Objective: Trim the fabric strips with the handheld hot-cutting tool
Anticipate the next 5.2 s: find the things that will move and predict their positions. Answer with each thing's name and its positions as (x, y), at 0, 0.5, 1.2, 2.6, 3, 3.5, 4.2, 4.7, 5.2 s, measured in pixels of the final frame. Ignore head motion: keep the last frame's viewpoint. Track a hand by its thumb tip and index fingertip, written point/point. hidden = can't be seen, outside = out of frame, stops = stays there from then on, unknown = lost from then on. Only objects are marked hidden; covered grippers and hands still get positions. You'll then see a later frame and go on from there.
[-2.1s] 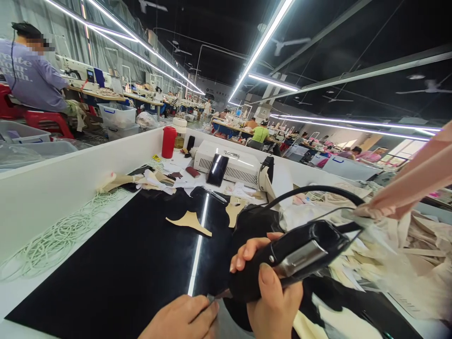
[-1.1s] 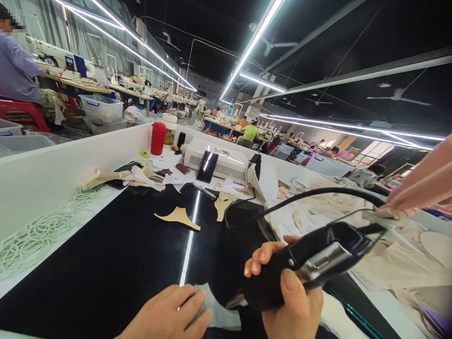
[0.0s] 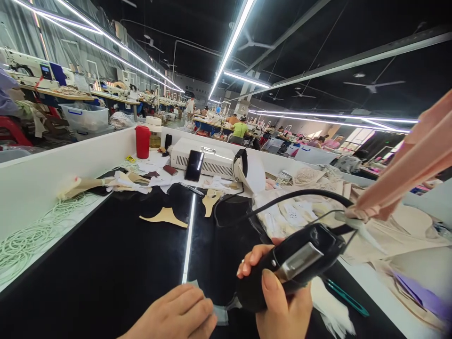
black handheld hot-cutting tool: (291, 266) (300, 273) (302, 275) (301, 283) (284, 266) (220, 249) (212, 253) (233, 252) (252, 250)
sheer grayish-white fabric piece: (199, 305) (196, 297) (196, 296) (197, 297) (196, 299) (176, 307) (169, 311) (180, 310) (192, 308)
left hand: (209, 316)/(215, 317) (217, 313)/(222, 318) (217, 313)/(220, 318) (218, 319)/(222, 321) (181, 313)/(189, 292) (156, 324)/(165, 306) (150, 292)/(164, 294) (141, 314)/(163, 320) (180, 334)/(200, 293)
right hand: (267, 264)/(273, 246) (276, 273)/(279, 253) (279, 272)/(282, 252) (276, 277)/(281, 258) (257, 264)/(260, 251) (194, 251)/(210, 233) (187, 253)/(200, 235) (208, 251)/(221, 233) (229, 244)/(239, 231)

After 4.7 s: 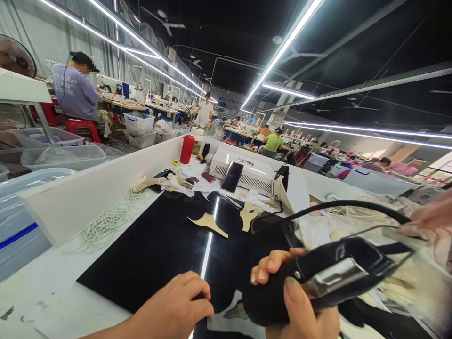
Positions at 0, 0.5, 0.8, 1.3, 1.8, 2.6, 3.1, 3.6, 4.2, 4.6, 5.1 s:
black handheld hot-cutting tool: (314, 279) (330, 283) (316, 276) (317, 278) (318, 294) (356, 290) (341, 276) (334, 270) (321, 273) (329, 281) (336, 293)
sheer grayish-white fabric piece: (226, 318) (241, 322) (238, 321) (237, 322) (230, 329) (239, 312) (236, 297) (232, 304) (232, 309) stops
left hand: (190, 308)/(210, 322) outside/(248, 309) outside/(242, 307) outside/(244, 306) outside/(246, 303) (210, 311)/(212, 309) (225, 298)/(238, 284) outside/(246, 295) outside/(253, 305) outside/(253, 309) outside/(257, 307)
right hand: (287, 269)/(290, 254) (301, 268)/(307, 257) (289, 263)/(296, 253) (287, 265)/(294, 256) (292, 286)/(292, 265) (321, 272)/(329, 264) (310, 261)/(320, 256) (302, 258)/(313, 254) (290, 262)/(302, 259) (300, 266)/(308, 261) (306, 275)/(311, 267)

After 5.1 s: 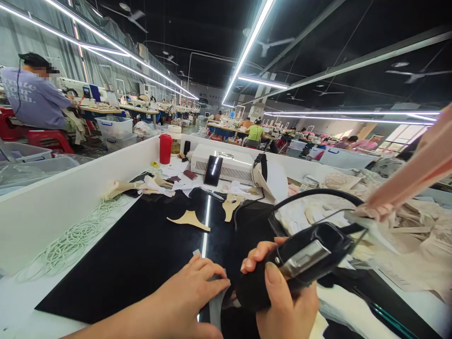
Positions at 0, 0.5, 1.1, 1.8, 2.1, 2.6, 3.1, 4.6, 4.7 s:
black handheld hot-cutting tool: (293, 266) (293, 280) (308, 277) (272, 281) (280, 274) (261, 273) (254, 282) (342, 277) (343, 280)
sheer grayish-white fabric piece: (215, 300) (216, 300) (219, 312) (227, 321) (225, 307) (224, 296) (223, 296) (228, 301) (229, 300)
left hand: outside/(238, 293) outside/(237, 295) (211, 299)/(221, 309) (217, 336)/(232, 325) (215, 317)/(230, 304) (209, 333)/(230, 318) (213, 337)/(229, 320) (221, 334)/(241, 320) (223, 335)/(242, 317)
right hand: (267, 255)/(275, 246) (271, 275)/(277, 257) (294, 270)/(303, 258) (282, 282)/(286, 262) (275, 265)/(286, 253) (267, 265)/(276, 251) (263, 269)/(272, 254) (300, 260)/(314, 253) (299, 260)/(312, 255)

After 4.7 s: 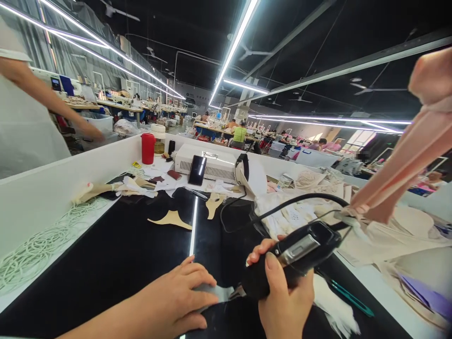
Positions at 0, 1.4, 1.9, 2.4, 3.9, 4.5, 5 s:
black handheld hot-cutting tool: (290, 258) (280, 232) stops
sheer grayish-white fabric piece: (210, 295) (203, 285) (174, 256) (176, 215) (173, 222) stops
left hand: (203, 329)/(221, 309) (199, 283)/(201, 281) (175, 252)/(177, 238) (172, 212)/(169, 212) (164, 222)/(166, 227) (163, 223)/(166, 226) (166, 228)/(170, 232)

